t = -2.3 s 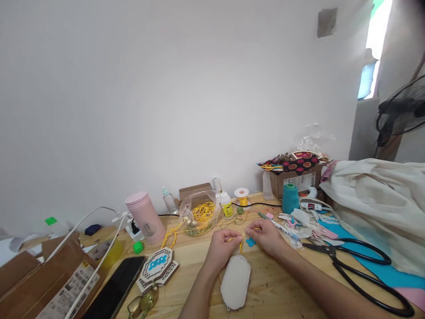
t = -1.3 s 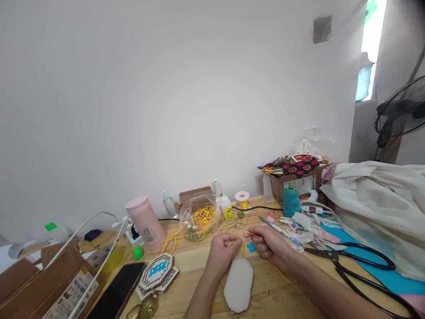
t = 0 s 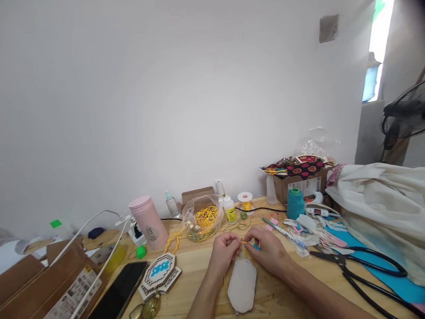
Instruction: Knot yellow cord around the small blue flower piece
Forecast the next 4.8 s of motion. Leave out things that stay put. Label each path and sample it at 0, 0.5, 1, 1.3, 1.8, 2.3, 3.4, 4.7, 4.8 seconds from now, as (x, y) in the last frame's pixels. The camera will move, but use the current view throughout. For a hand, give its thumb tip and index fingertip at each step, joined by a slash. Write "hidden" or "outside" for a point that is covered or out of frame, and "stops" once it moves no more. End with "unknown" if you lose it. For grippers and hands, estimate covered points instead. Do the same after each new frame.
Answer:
left hand: (243, 239)/(242, 243) (244, 239)/(242, 239) (244, 241)/(239, 233) (246, 243)/(241, 233) (244, 241)/(240, 234) (244, 241)/(241, 233) (244, 240)/(243, 239) (247, 244)/(246, 245) (246, 243)/(245, 244)
right hand: (249, 243)/(246, 243) (249, 242)/(246, 243) (247, 239)/(244, 246) (248, 240)/(245, 244) (259, 230)/(258, 239) (248, 241)/(252, 251) (253, 233)/(249, 238) (249, 237)/(246, 242) (250, 236)/(247, 242)

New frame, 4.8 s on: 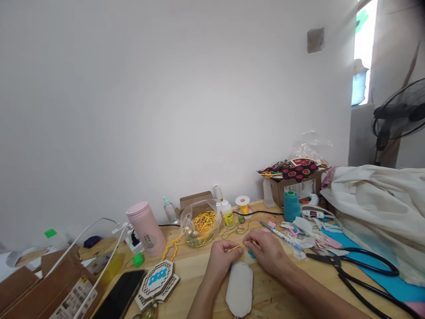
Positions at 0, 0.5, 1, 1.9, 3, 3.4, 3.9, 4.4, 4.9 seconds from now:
white oblong fabric pendant: (240, 289) (240, 293) (240, 291) (242, 290) (243, 290) (242, 290) (245, 293) (245, 290) (244, 276)

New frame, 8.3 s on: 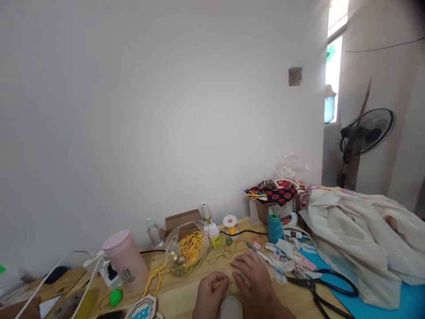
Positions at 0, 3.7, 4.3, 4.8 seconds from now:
yellow cord: (223, 282) (230, 284) (223, 278) (229, 272)
white oblong fabric pendant: (231, 309) outside (233, 315) (233, 309)

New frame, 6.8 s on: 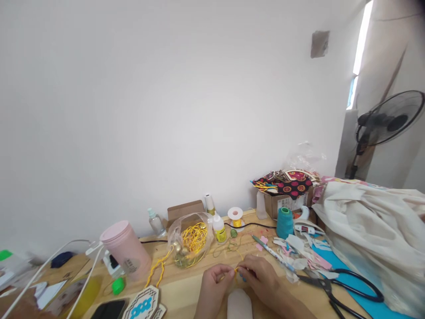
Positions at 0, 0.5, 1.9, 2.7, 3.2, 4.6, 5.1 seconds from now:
left hand: (236, 270)/(236, 272) (240, 271)/(241, 272) (237, 272)/(237, 275) (236, 270)/(236, 271) (235, 268)/(236, 274) (234, 270)/(230, 260) (233, 269)/(229, 259)
right hand: (240, 266)/(240, 277) (243, 260)/(243, 272) (242, 263)/(242, 272) (235, 273)/(231, 270) (237, 271)/(236, 273) stops

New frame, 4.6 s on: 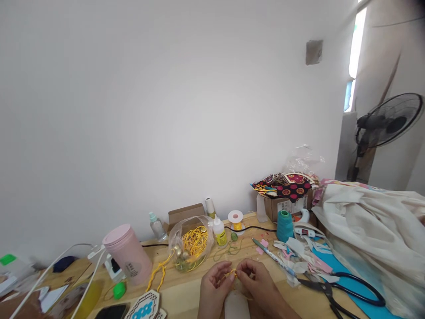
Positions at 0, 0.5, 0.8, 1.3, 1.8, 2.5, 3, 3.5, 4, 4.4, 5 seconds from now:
white oblong fabric pendant: (236, 306) (237, 305) (237, 305) (237, 305) (237, 305) (239, 310) (240, 312) outside outside outside outside
left hand: (234, 274)/(230, 263) (233, 272)/(229, 262) (234, 274)/(231, 264) (236, 277)/(234, 270) (235, 276)/(231, 266) (237, 279)/(235, 272) (230, 272)/(228, 268) (232, 272)/(230, 266) (234, 272)/(231, 266) stops
right hand: (239, 270)/(237, 276) (237, 276)/(236, 277) (238, 276)/(237, 277) (240, 276)/(240, 279) (239, 274)/(237, 277) (241, 277)/(240, 281) (250, 261)/(253, 269) (240, 277)/(236, 263) (241, 278)/(236, 272) (238, 275)/(235, 264) (235, 278)/(236, 269)

